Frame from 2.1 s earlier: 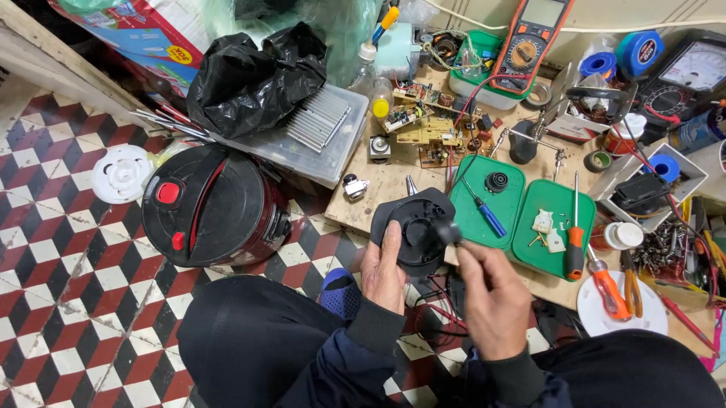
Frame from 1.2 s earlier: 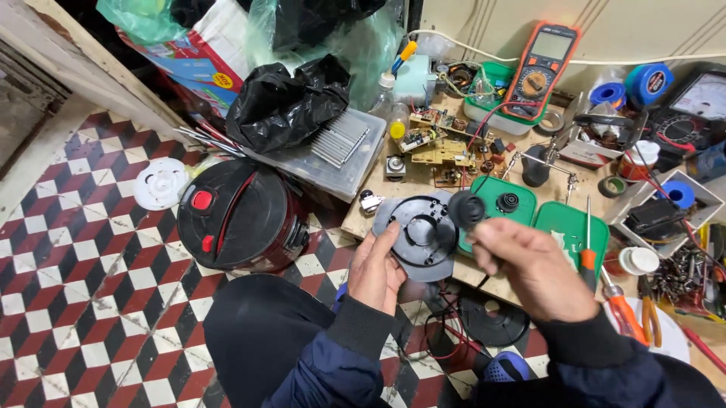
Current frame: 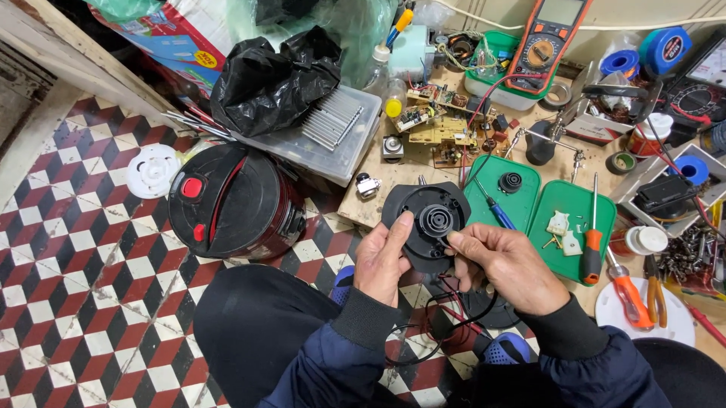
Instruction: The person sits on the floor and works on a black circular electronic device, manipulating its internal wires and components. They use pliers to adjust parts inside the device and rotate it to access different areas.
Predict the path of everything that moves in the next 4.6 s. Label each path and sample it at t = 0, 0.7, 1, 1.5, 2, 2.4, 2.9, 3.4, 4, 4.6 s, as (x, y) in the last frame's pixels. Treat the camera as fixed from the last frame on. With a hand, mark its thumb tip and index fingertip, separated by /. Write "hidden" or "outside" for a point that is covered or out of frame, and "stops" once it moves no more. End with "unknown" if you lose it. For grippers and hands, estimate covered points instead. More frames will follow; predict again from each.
black round plastic base housing: (423, 223) (423, 221) (421, 224) (414, 225) (412, 226) (399, 221) (398, 220) (397, 218) (434, 173) (473, 167)
black round connector with power cord: (437, 221) (433, 225) (427, 231) (415, 228) (413, 229) (398, 220) (400, 215) (397, 217) (438, 178) (478, 169)
left hand: (408, 219)/(415, 218) (435, 235)/(416, 209) (428, 245)/(413, 214) (413, 240)/(411, 216) (410, 239)/(404, 213) (396, 225)/(391, 208) (405, 217)/(386, 198) (393, 224)/(384, 193) (429, 189)/(431, 149) (471, 170)/(468, 151)
right hand: (452, 232)/(456, 262) (450, 241)/(459, 268) (447, 252)/(458, 264) (444, 262)/(454, 254) (447, 262)/(437, 235) (451, 254)/(447, 238) (456, 252)/(448, 244) (487, 254)/(480, 254) (516, 186)/(507, 178) (550, 184)/(539, 181)

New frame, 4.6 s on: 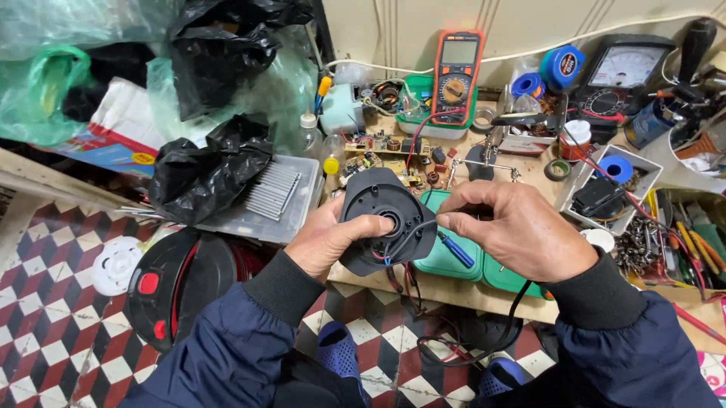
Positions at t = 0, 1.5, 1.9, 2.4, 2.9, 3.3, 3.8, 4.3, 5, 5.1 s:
black round plastic base housing: (386, 220) (388, 212) (385, 210) (383, 212) (384, 216) (382, 221) (379, 226) (375, 225) (371, 213) (371, 215)
black round connector with power cord: (388, 221) (386, 212) (386, 214) (383, 214) (385, 217) (385, 221) (382, 223) (378, 221) (373, 211) (373, 212)
left hand: (379, 225)/(381, 204) (379, 214)/(381, 192) (379, 217)/(381, 196) (377, 217)/(380, 202) (378, 220)/(384, 205) (378, 221)/(385, 209) (374, 224)/(382, 213) (370, 223)/(379, 204) (364, 215)/(368, 192) (362, 215)/(369, 196)
right hand: (451, 224)/(444, 222) (455, 236)/(451, 243) (451, 238)/(449, 247) (448, 238)/(451, 247) (445, 235)/(434, 239) (435, 236)/(429, 232) (429, 241)/(418, 206) (427, 240)/(410, 207) (425, 243)/(423, 243) (424, 242)/(422, 242)

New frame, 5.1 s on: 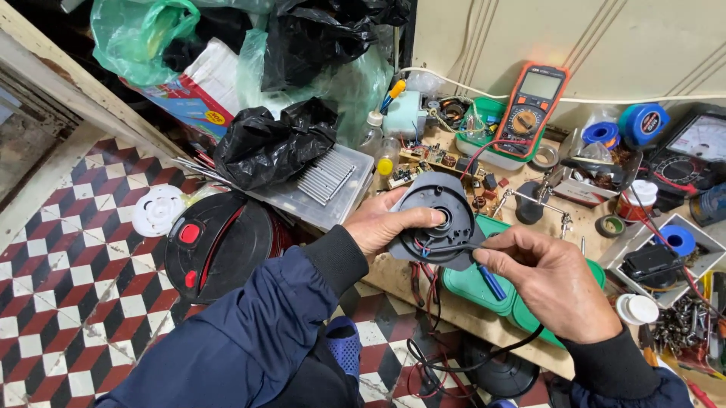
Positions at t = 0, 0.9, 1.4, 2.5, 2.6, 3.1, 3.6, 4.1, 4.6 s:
left hand: (431, 218)/(436, 202) (426, 213)/(434, 212) (429, 215)/(439, 206) (428, 215)/(434, 211) (427, 216)/(432, 215) (430, 213)/(435, 205) (438, 217)/(443, 206) (437, 215)/(440, 209) (447, 228)/(446, 229)
right hand: (485, 260)/(481, 259) (477, 263)/(466, 254) (481, 255)/(474, 251) (470, 257)/(468, 249) (469, 258)/(468, 249) (467, 260)/(460, 247) (462, 263)/(457, 248) (469, 256)/(465, 243) (460, 264)/(461, 256)

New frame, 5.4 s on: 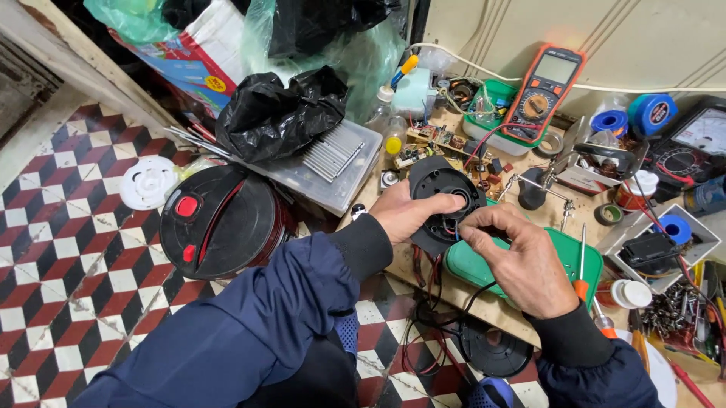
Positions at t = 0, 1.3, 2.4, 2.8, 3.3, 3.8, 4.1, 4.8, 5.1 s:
black round plastic base housing: (445, 204) (441, 207) (450, 195) (444, 192) (434, 209) (433, 213) (438, 221) (445, 236) (450, 242)
black round connector with power cord: (457, 201) (448, 208) (458, 188) (451, 187) (425, 193) (430, 201) (443, 211) (444, 220) (446, 223)
left hand: (472, 205)/(456, 199) (440, 209)/(443, 200) (439, 193)/(433, 174) (436, 218)/(440, 211) (436, 234)/(440, 220) (441, 237)/(429, 222) (443, 247)/(428, 231) (451, 260)/(442, 239) (448, 268)/(443, 247)
right hand: (462, 230)/(461, 227) (491, 240)/(494, 225) (482, 228)/(491, 192) (471, 230)/(494, 190) (487, 253)/(485, 220) (487, 251)/(476, 246) (490, 255)/(480, 255) stops

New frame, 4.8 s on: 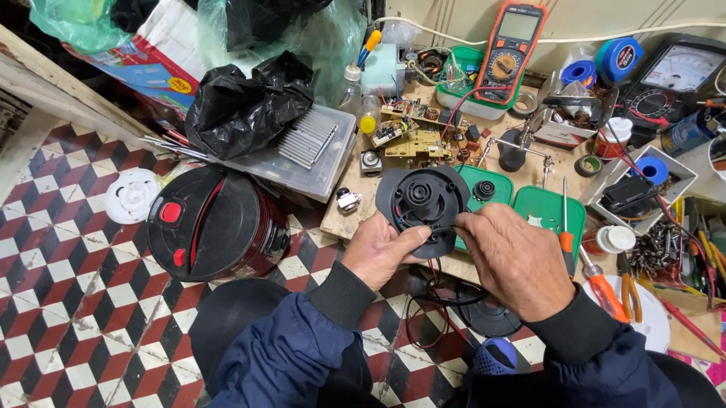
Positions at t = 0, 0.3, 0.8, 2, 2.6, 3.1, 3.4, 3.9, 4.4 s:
black round plastic base housing: (423, 209) (429, 213) (431, 219) (431, 220) (437, 220) (435, 221) (433, 221) (432, 221) (435, 229)
black round connector with power cord: (419, 193) (421, 195) (419, 199) (420, 201) (422, 204) (416, 200) (418, 206) stops
left hand: (431, 231)/(421, 212) (429, 239)/(422, 219) (433, 245)/(426, 225) (437, 242)/(429, 224) (443, 244)/(434, 223) (444, 244)/(435, 219) (440, 246)/(431, 221) (438, 247)/(430, 223) (445, 256)/(440, 229)
right hand: (465, 225)/(458, 218) (465, 224)/(460, 220) (461, 227)/(457, 220) (463, 238)/(466, 246) (465, 239)/(464, 245) (467, 234)/(462, 237) (464, 236)/(467, 248) (458, 242)/(457, 246) (465, 240)/(467, 241)

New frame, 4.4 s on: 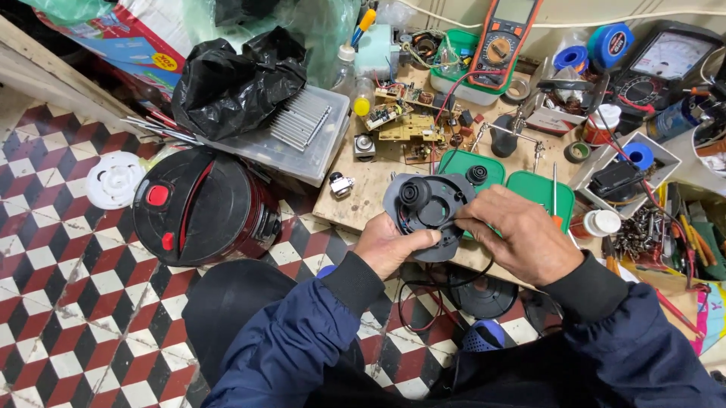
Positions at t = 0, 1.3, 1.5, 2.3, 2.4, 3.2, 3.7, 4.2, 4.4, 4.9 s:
black round plastic base housing: (429, 213) (415, 210) (412, 213) (413, 201) (411, 202) (410, 209) (415, 212) (423, 209) (423, 206) (436, 207)
black round connector with power cord: (411, 193) (400, 201) (398, 202) (390, 205) (383, 206) (383, 210) (386, 204) (392, 201) (394, 202) (414, 209)
left hand: (439, 239)/(434, 213) (427, 233)/(429, 218) (425, 233)/(426, 217) (429, 220)/(433, 208) (427, 219)/(429, 208) (423, 223)/(423, 220) (429, 224)/(424, 216) (433, 224)/(433, 215) (453, 225)/(434, 214) (456, 245)/(445, 227)
right hand: (460, 222)/(462, 224) (451, 251)/(449, 229) (444, 255)/(445, 228) (442, 254)/(446, 224) (444, 256)/(448, 229) (424, 261)/(431, 239) (451, 257)/(452, 255) (451, 259)/(454, 253) (455, 255)/(458, 246) (462, 244)/(464, 229)

